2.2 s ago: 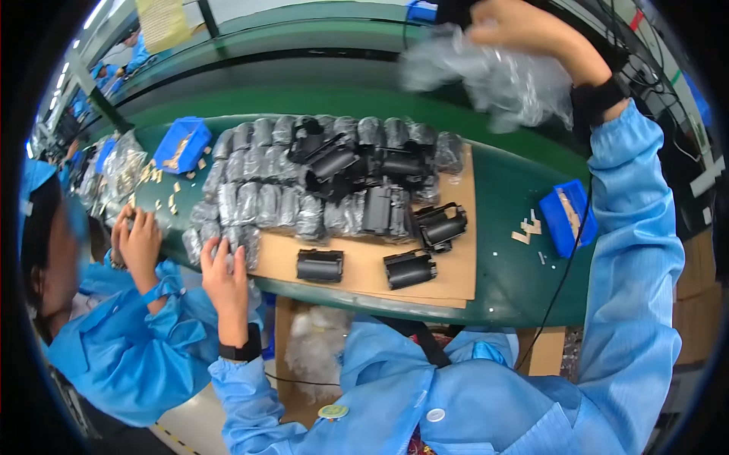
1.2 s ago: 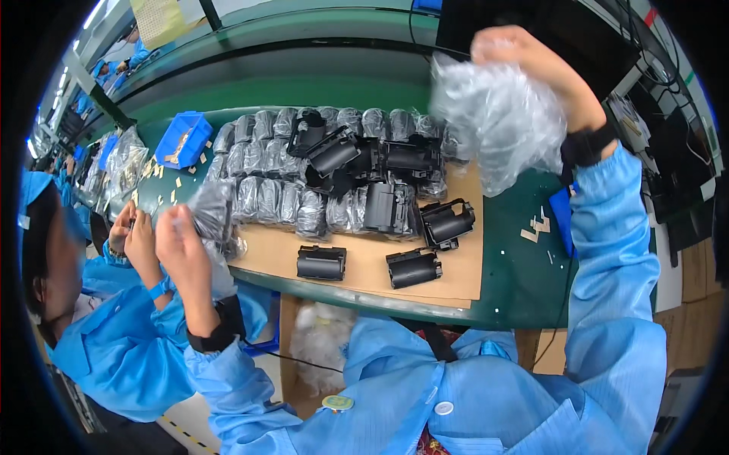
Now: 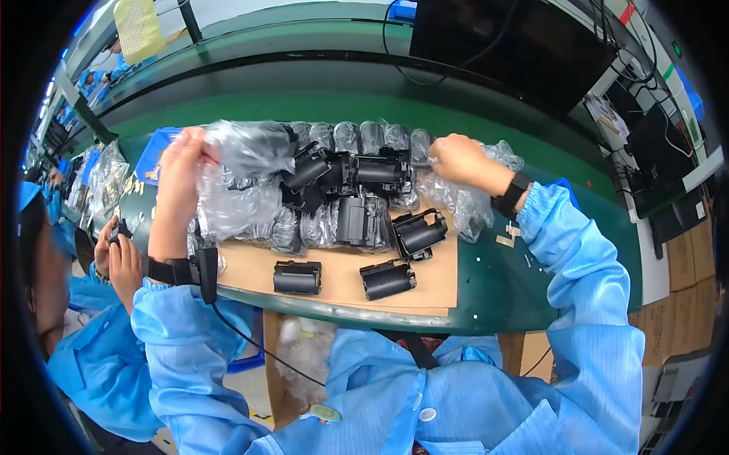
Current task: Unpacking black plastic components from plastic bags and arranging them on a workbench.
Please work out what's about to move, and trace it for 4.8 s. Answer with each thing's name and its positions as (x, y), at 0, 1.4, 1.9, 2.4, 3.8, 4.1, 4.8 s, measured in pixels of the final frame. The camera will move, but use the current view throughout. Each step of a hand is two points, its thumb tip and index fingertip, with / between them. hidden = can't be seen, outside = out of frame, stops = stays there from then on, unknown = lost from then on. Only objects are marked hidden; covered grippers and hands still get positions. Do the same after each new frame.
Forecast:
bunch of clear plastic bags: (467, 196) (372, 160) (386, 151) (419, 165) (346, 127) (321, 119) (268, 277)
clear plastic bags: (241, 180) (253, 197) (262, 193) (268, 201) (209, 190) (200, 200) (253, 311)
black plastic component: (421, 148) hidden hidden hidden (393, 172) stops
left hand: (192, 130)/(201, 137) (268, 149)/(262, 94) (286, 149)/(273, 109) (237, 135)/(246, 121) (162, 137)/(163, 124) (162, 143)/(155, 124) (225, 188)/(185, 109)
right hand: (436, 165)/(435, 161) (309, 96)/(314, 111) (306, 74)/(305, 86) (344, 160)/(353, 129) (288, 49)/(297, 67) (280, 52)/(292, 69) (152, 228)/(142, 187)

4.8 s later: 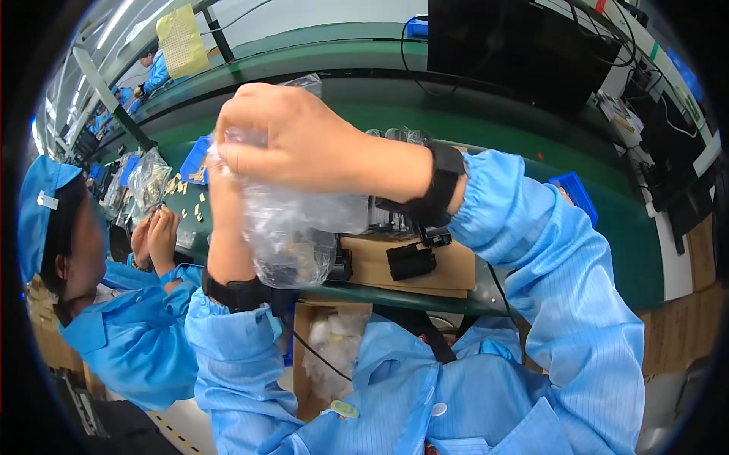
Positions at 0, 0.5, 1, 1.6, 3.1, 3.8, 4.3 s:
bunch of clear plastic bags: (298, 210) (219, 342) (215, 312) (216, 269) (240, 241) (282, 273) (285, 257)
bunch of clear plastic bags: hidden hidden (219, 247) (206, 234) (245, 156) (243, 133) (258, 156)
black plastic component: hidden hidden hidden hidden (245, 164) (241, 199) (241, 199)
black plastic component: hidden hidden hidden hidden (256, 154) (262, 143) (268, 171)
left hand: (275, 149)/(246, 104) (169, 325)/(173, 302) (195, 298)/(187, 289) (204, 248)/(200, 242) (213, 217)/(214, 213) (274, 253)/(257, 245) (286, 227)/(276, 226)
right hand: (228, 162)/(223, 141) (416, 213)/(385, 184) (226, 245)/(224, 235) (214, 238)/(212, 233) (224, 145)/(229, 141) (210, 104)/(213, 109) (243, 126)/(247, 127)

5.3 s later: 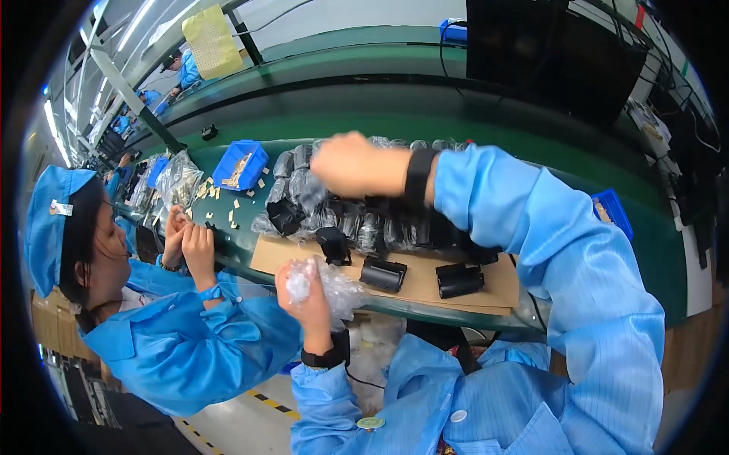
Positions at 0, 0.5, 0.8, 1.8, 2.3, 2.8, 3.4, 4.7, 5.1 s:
bunch of clear plastic bags: (327, 290) (264, 284) (265, 261) (246, 260) (249, 270) (251, 259) (247, 250) (251, 241) (259, 247)
bunch of clear plastic bags: (310, 188) (291, 139) (316, 138) (272, 197) (289, 178) (315, 180) (325, 167) (310, 150) (318, 141)
left hand: (307, 265)/(294, 264) (240, 260)/(226, 252) (254, 236)/(238, 211) (239, 235)/(235, 230) (232, 241)/(227, 233) (264, 230)/(262, 220) (227, 231)/(229, 227) (235, 228)/(232, 206) (232, 228)/(232, 205)
right hand: (328, 180)/(329, 175) (295, 89)/(295, 93) (280, 168)/(285, 168) (253, 179)/(254, 176) (244, 150)/(251, 148) (277, 158)/(281, 160) (297, 198)/(288, 184) (269, 106)/(269, 112) (280, 88)/(283, 98)

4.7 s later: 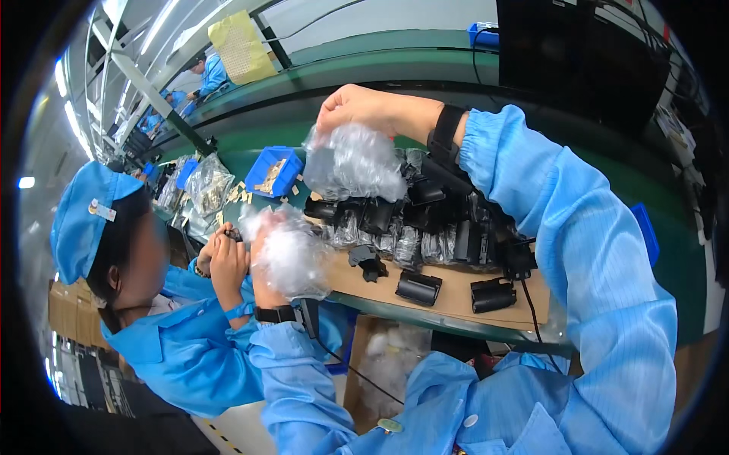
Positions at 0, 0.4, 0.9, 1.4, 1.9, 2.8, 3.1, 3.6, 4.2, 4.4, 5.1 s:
bunch of clear plastic bags: (289, 253) (298, 259) (298, 270) (302, 280) (327, 248) (386, 269) outside outside (390, 415) (380, 408) (366, 435)
bunch of clear plastic bags: (353, 165) (362, 156) (377, 238) (376, 185) (377, 197) (498, 216) hidden hidden hidden hidden hidden
left hand: (273, 239)/(270, 217) (271, 239)/(270, 217) (212, 252)/(204, 229) (269, 244)/(277, 230) (308, 207)/(304, 207) (343, 214)/(359, 185) (548, 441)/(520, 400) outside/(433, 439) (382, 407)/(370, 390) (370, 403)/(360, 386) (354, 422)/(343, 414)
right hand: (310, 119)/(310, 125) (322, 102)/(325, 112) (324, 231)/(319, 211) (314, 156)/(333, 159) (326, 168)/(331, 165) (436, 144)/(476, 159) outside/(547, 452) outside (466, 432)/(471, 425) (488, 400)/(492, 392) (521, 341)/(520, 332)

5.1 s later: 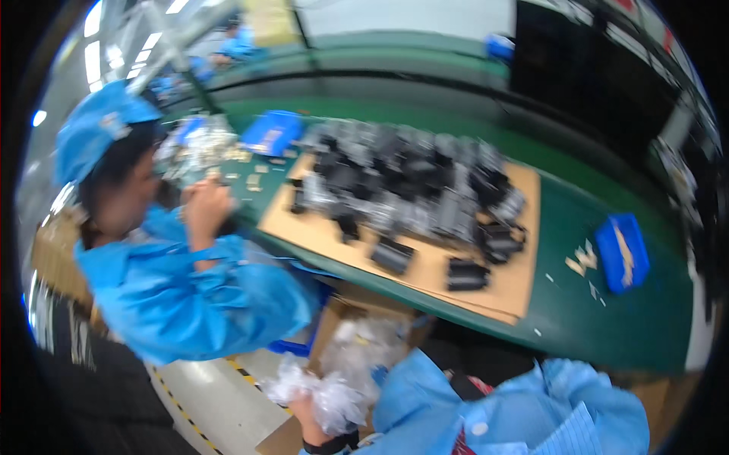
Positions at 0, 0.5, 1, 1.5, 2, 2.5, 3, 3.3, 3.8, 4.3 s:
bunch of clear plastic bags: (319, 396) (356, 351) (330, 334) (362, 286) (416, 243) (459, 203) (443, 205) (446, 209) (387, 219) (269, 347)
bunch of clear plastic bags: (508, 205) (508, 205) (506, 214) (516, 210) (498, 176) (492, 214) (499, 202) (496, 206) (512, 189) (545, 177)
black plastic component: (508, 205) (508, 205) (505, 213) (518, 209) (501, 178) hidden hidden hidden hidden hidden
left hand: (309, 377)/(299, 368) (362, 329)/(346, 317) (268, 324)/(256, 287) (334, 306)/(332, 259) (415, 233)/(398, 210) (472, 207)/(454, 172) (456, 201)/(446, 189) (458, 202)/(446, 191) (386, 194)/(367, 179) (222, 314)/(220, 295)
right hand: (497, 322)/(497, 312) (574, 368)/(569, 358) (546, 197)/(537, 188) (538, 158)/(541, 154) (529, 111)/(536, 120) (504, 176)/(501, 171) (487, 206)/(491, 200) (488, 214)/(493, 207) (490, 199)/(490, 186) (479, 213)/(489, 191)

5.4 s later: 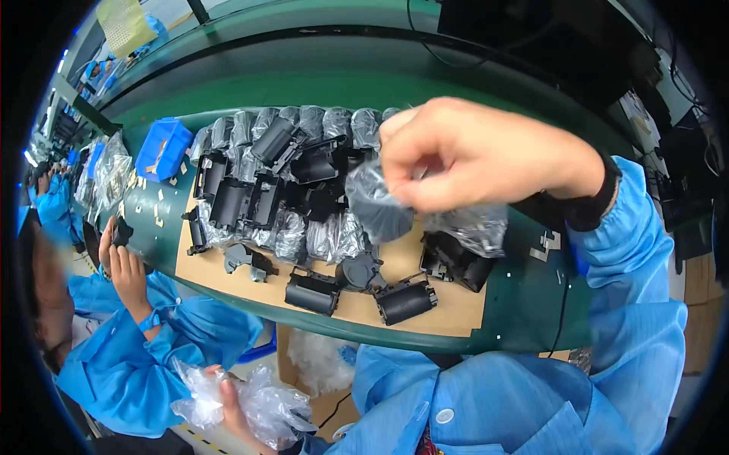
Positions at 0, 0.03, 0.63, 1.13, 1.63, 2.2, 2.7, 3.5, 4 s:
bunch of clear plastic bags: (245, 402) (245, 403) (271, 381) (344, 356) (251, 387) (247, 389) (247, 386) (246, 327) (330, 261)
bunch of clear plastic bags: (461, 225) (461, 221) (452, 216) (440, 218) (490, 173) (465, 171) (479, 201) (488, 152) (472, 154)
black plastic component: (379, 205) (375, 200) (357, 232) (377, 241) (395, 249) (395, 249) (395, 249) hidden hidden
black plastic component: (394, 176) (394, 176) (394, 176) (394, 176) (394, 176) (404, 193) (401, 185) (400, 220) (400, 220)
left hand: (221, 376)/(211, 361) (223, 375)/(212, 361) (265, 360)/(244, 340) (354, 348)/(285, 281) (228, 363)/(211, 349) (228, 365)/(212, 351) (237, 363)/(221, 348) (241, 315)/(227, 285) (310, 270)/(322, 235)
right hand: (403, 199)/(411, 196) (403, 191)/(412, 191) (355, 180)/(373, 188) (362, 83)/(384, 122) (426, 167)/(440, 144) (389, 164)/(397, 155) (433, 138)/(456, 141) (426, 131)/(446, 115) (423, 117)/(428, 118)

